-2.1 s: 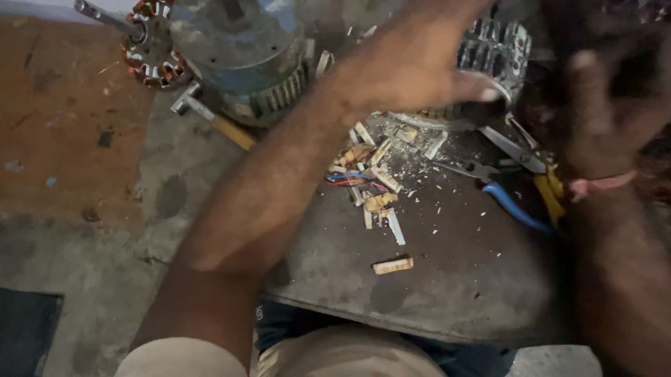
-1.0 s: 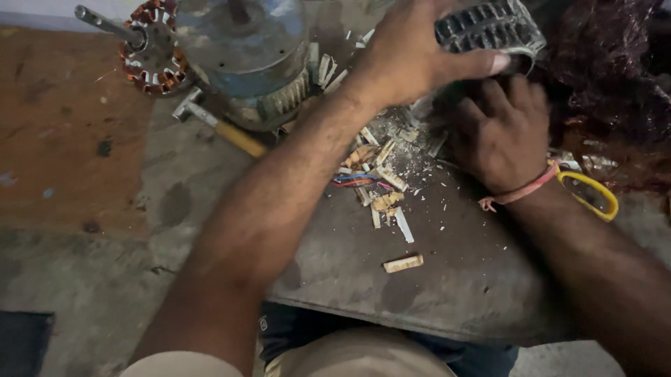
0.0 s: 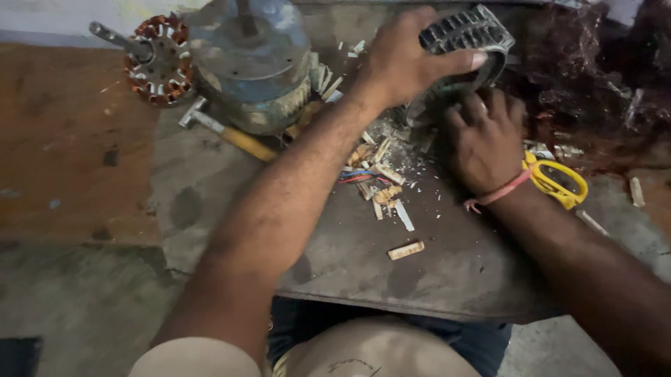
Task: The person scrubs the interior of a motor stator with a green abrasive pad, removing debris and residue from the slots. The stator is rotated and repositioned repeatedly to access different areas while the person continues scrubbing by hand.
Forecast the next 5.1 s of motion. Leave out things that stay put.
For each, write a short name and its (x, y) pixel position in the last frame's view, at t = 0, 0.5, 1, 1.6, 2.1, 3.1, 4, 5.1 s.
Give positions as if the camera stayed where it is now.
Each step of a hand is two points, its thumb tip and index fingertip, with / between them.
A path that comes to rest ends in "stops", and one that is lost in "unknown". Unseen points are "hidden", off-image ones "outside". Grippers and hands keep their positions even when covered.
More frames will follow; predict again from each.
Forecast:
green abrasive pad: hidden (456, 111) (461, 94) hidden hidden hidden hidden hidden
left hand: (481, 62)/(462, 12) (479, 66)/(455, 31) (479, 66)/(462, 9) (479, 71)/(456, 13) (482, 67)/(452, 5) (471, 71)/(452, 13) (463, 82)/(447, 25) (463, 78)/(452, 29)
right hand: (452, 132)/(450, 110) (446, 120)/(465, 95) (456, 119)/(466, 111) (449, 126)/(442, 90) (445, 118)/(435, 106) (443, 134)/(444, 122) (426, 148)/(426, 100) (417, 149)/(421, 106)

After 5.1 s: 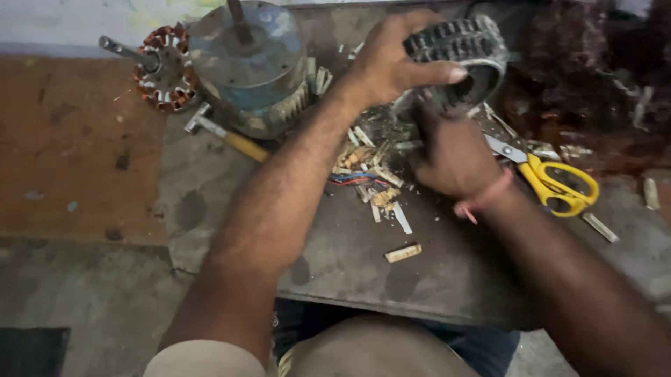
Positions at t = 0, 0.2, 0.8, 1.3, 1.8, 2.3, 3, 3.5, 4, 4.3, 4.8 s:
finned metal motor stator: (453, 71) (451, 67) (440, 57) (437, 50) (439, 55) stops
green abrasive pad: hidden hidden (461, 60) (448, 55) (440, 83) (437, 86) (439, 96) (448, 107) (454, 105) (457, 109) hidden
left hand: (453, 81)/(444, 32) (458, 77)/(450, 31) (441, 16)/outside (434, 6)/(424, 5) (433, 10)/outside (440, 18)/outside (434, 20)/outside (437, 21)/outside (439, 22)/outside (435, 23)/outside (437, 19)/outside
right hand: (413, 152)/(416, 109) (422, 148)/(430, 129) (471, 79)/(476, 92) (440, 64)/(460, 44) (437, 105)/(430, 91) (447, 103)/(443, 82) (416, 101)/(434, 91) (459, 83)/(463, 82) (462, 96)/(463, 91) (450, 120)/(461, 90) (458, 115)/(449, 99)

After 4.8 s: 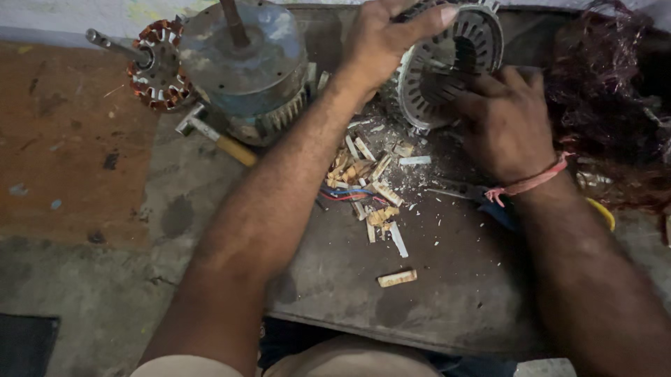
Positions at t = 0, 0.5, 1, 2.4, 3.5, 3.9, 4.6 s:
finned metal motor stator: (446, 63) (448, 60) (453, 59) (453, 67) (461, 72) (454, 69) (468, 62)
left hand: (444, 23)/outside (455, 27)/(435, 22) (461, 33)/(440, 21) (480, 47)/(444, 5) (483, 53)/(453, 15) (476, 54)/(445, 15) (483, 51)/(457, 2)
right hand: (463, 128)/(454, 109) (459, 128)/(448, 111) (423, 123)/(429, 117) (439, 147)/(437, 125) (442, 133)/(436, 118) (455, 132)/(447, 110) (433, 123)/(432, 122)

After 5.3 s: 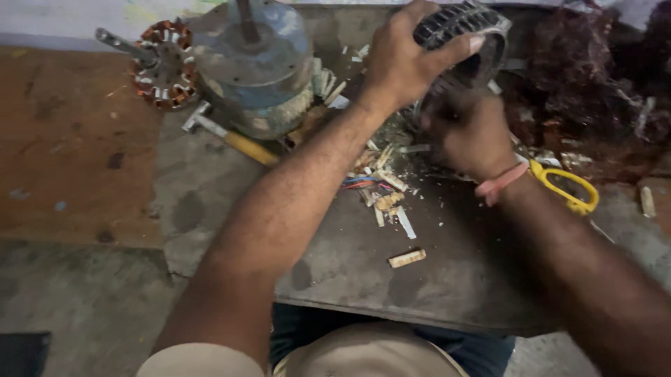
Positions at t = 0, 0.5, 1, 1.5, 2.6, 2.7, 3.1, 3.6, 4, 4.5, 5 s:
finned metal motor stator: (459, 61) (458, 62) (455, 60) (460, 56) (456, 59) (459, 66) (452, 61) (441, 92) (434, 100) (443, 103) (443, 103)
green abrasive pad: hidden hidden hidden hidden hidden hidden (534, 72) (537, 62) (497, 74) (476, 50) (450, 53)
left hand: (478, 47)/(449, 20) (476, 49)/(452, 19) (474, 48)/(452, 19) (478, 45)/(447, 11) (473, 44)/(452, 15) (483, 44)/outside (465, 60)/outside (426, 57)/(415, 42) (434, 51)/(430, 47) (483, 53)/(485, 41) (462, 41)/(455, 41)
right hand: (431, 120)/(436, 110) (435, 109)/(435, 109) (435, 112)/(435, 108) (436, 124)/(433, 117) (426, 115)/(425, 114) (451, 138)/(440, 114) (556, 32)/(555, 25) (540, 45)/(544, 37) (528, 48)/(537, 30) (507, 60)/(496, 61) (511, 48)/(501, 65)

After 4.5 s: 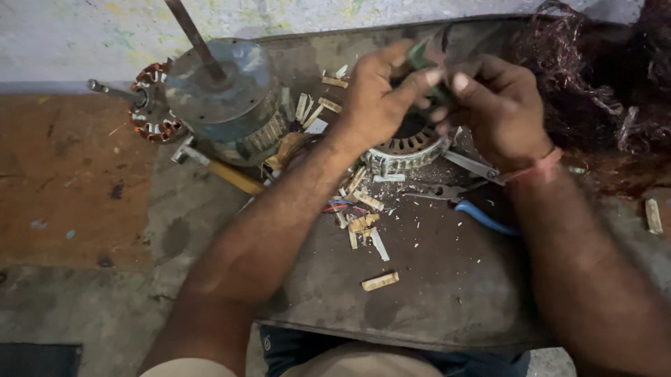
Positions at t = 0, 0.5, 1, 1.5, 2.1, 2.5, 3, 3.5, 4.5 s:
green abrasive pad: (428, 75) (410, 77) (431, 112) (441, 96) (444, 114) (443, 103) (434, 128) (431, 135) hidden
left hand: (436, 78)/(439, 65) (418, 66)/(416, 65) (435, 115)/(428, 91) (438, 92)/(429, 73) (430, 114)/(445, 94) (428, 113)/(430, 100) (422, 131)/(430, 126) (415, 138)/(423, 130) (423, 117)/(431, 106)
right hand: (455, 84)/(446, 85) (461, 71)/(457, 86) (448, 91)/(449, 87) (452, 82)/(446, 85) (450, 87)/(445, 89) (449, 88)/(442, 92) (449, 87)/(446, 95) (450, 89)/(451, 96) (457, 86)/(460, 93)

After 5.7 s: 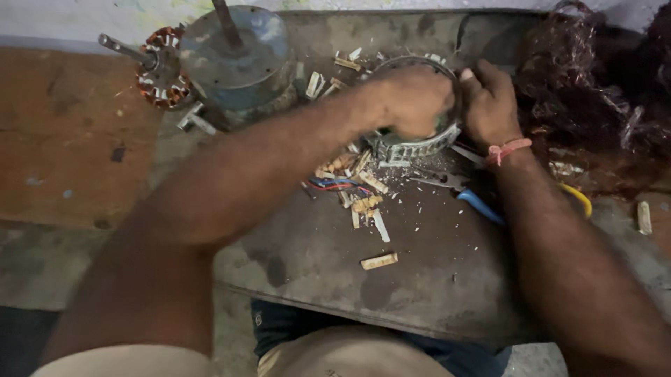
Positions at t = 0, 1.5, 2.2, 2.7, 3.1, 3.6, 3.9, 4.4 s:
green abrasive pad: (432, 126) (402, 134) (412, 130) hidden hidden hidden (410, 125) (409, 116)
left hand: (421, 120)/(430, 117) (418, 116)/(421, 110) (437, 104)/(442, 94) (431, 107)/(438, 97) (440, 99)/(443, 85) (437, 94)/(440, 90) (435, 92)/(435, 85) (442, 88)/(439, 77)
right hand: (466, 74)/(469, 85) (464, 77)/(464, 86) (460, 74)/(458, 80) (460, 73)/(462, 78) (461, 73)/(461, 69) (461, 75)/(455, 70) (457, 72)/(455, 78) (456, 73)/(456, 79)

